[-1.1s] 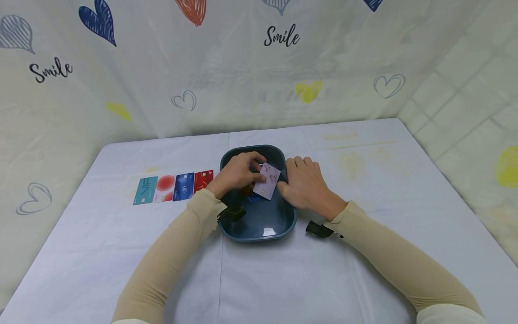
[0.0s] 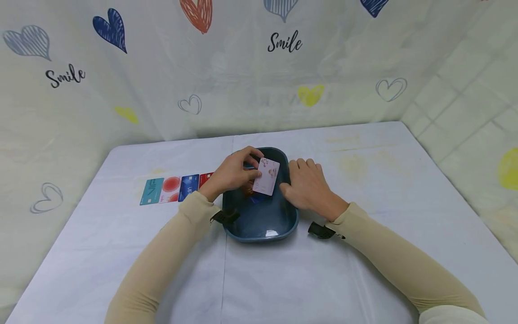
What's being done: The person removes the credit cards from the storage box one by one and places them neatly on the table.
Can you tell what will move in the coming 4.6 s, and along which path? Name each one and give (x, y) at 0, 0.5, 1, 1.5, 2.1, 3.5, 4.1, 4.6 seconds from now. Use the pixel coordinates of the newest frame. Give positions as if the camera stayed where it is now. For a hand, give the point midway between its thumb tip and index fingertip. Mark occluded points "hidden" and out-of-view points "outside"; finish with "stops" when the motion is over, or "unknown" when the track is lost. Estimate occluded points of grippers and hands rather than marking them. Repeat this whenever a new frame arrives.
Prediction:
pale pink floral card: (266, 176) (265, 176) (263, 175) (254, 174) (243, 172) (218, 176) (205, 177) (199, 187)
left hand: (269, 166) (267, 165) (265, 164) (256, 163) (245, 161) (218, 164) (203, 167) (198, 177)

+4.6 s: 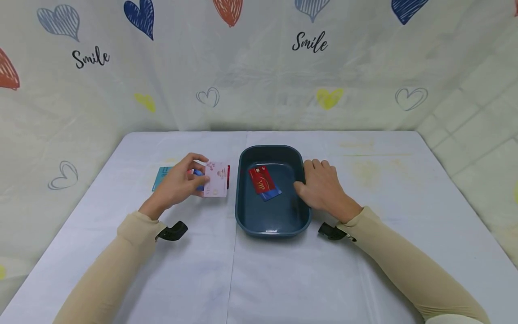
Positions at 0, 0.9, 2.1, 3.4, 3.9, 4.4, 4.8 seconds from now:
pale pink floral card: (215, 179) (214, 200) (215, 206) (220, 207) stops
left hand: (215, 170) (214, 191) (217, 198) (215, 192) (221, 179) (235, 168) (248, 161)

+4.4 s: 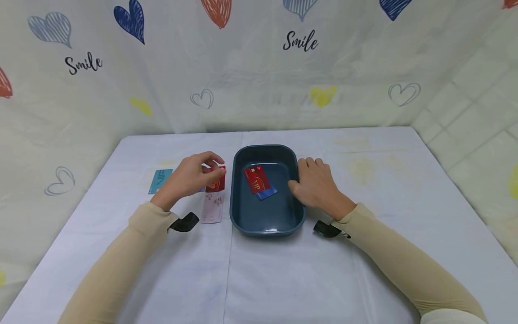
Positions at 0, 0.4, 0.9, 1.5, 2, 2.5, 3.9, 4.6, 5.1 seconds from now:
red VIP card: (257, 179) (257, 179) (257, 179) (257, 179) (257, 179) (264, 181) (269, 181) (273, 182) (274, 182)
left hand: (229, 169) (241, 162) (258, 156) (273, 158) (276, 169) (275, 173) (280, 173) (286, 180) (289, 178)

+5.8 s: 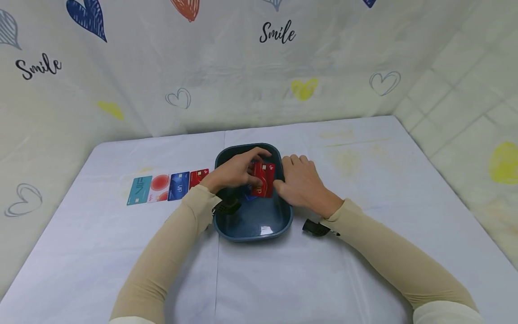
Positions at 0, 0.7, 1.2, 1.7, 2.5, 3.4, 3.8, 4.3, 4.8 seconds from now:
red VIP card: (262, 180) (264, 176) (264, 176) (264, 171) (261, 168) (243, 169) (234, 175) (220, 177) (205, 176)
left hand: (273, 169) (273, 166) (273, 165) (271, 160) (267, 155) (246, 154) (238, 160) (222, 162) (206, 162)

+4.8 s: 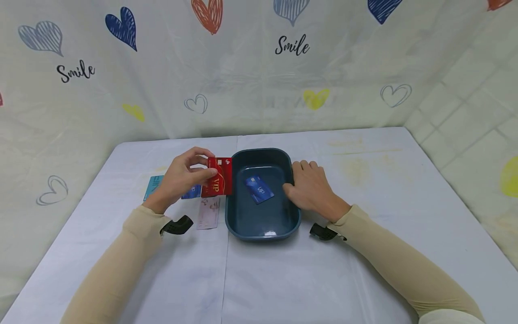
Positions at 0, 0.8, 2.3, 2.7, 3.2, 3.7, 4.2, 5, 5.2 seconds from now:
red VIP card: (219, 176) (196, 184) (145, 184) (137, 187) stops
left hand: (221, 163) (198, 172) (145, 174) (140, 176) (135, 177) (136, 177) (137, 179) (133, 177) (132, 175)

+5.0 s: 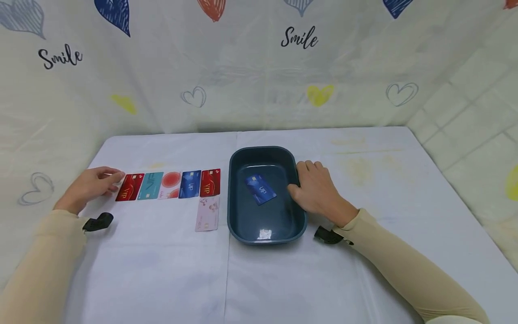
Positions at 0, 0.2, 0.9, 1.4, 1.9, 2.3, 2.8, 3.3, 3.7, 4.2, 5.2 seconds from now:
left hand: (125, 174) (124, 172) (134, 164) (151, 159) (171, 156) (188, 152) (212, 149) (236, 150) (252, 151) (261, 153) (278, 154)

